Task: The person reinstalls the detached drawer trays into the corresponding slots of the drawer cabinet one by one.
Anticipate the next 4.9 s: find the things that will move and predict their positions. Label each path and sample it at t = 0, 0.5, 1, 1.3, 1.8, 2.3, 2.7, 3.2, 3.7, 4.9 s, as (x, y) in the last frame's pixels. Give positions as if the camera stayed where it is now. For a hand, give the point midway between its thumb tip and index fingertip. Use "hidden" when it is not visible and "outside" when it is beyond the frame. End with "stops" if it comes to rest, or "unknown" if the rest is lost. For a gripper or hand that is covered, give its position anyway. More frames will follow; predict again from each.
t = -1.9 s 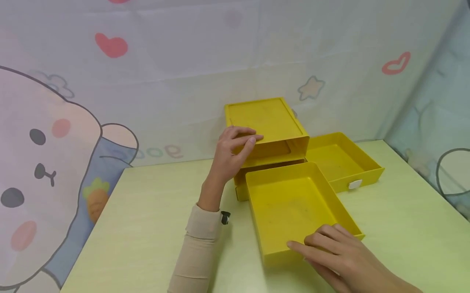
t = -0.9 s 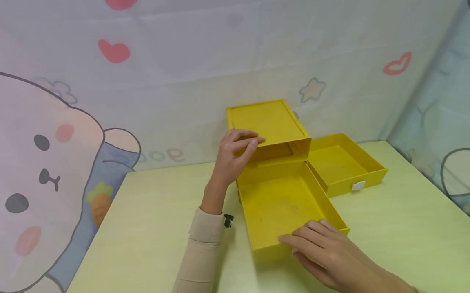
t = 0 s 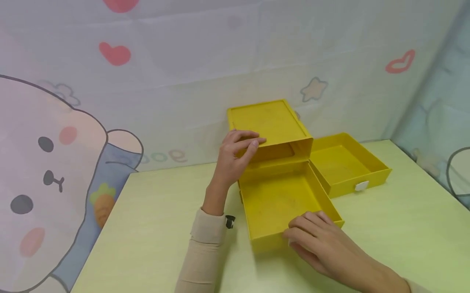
yellow drawer tray with white handle: (285, 202) (283, 199) (280, 194) (279, 191) (279, 189) (279, 187) (278, 184) (276, 181) (276, 179) (274, 177)
right hand: (280, 240) (278, 234) (275, 226) (274, 222) (274, 219) (271, 213) (272, 208) (273, 200) (274, 201) (270, 197)

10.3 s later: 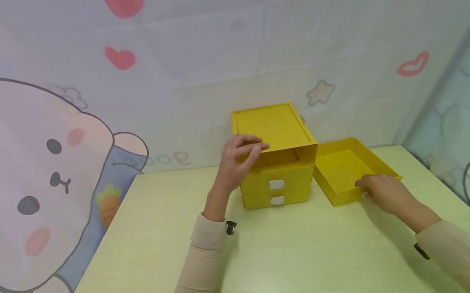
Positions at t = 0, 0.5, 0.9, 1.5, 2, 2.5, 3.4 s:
yellow drawer tray with white handle: (353, 170) (355, 171) (356, 170) (362, 185) (370, 202) (376, 220) (382, 253)
right hand: (352, 190) (351, 189) (353, 191) (361, 215) (374, 235) (375, 263) outside

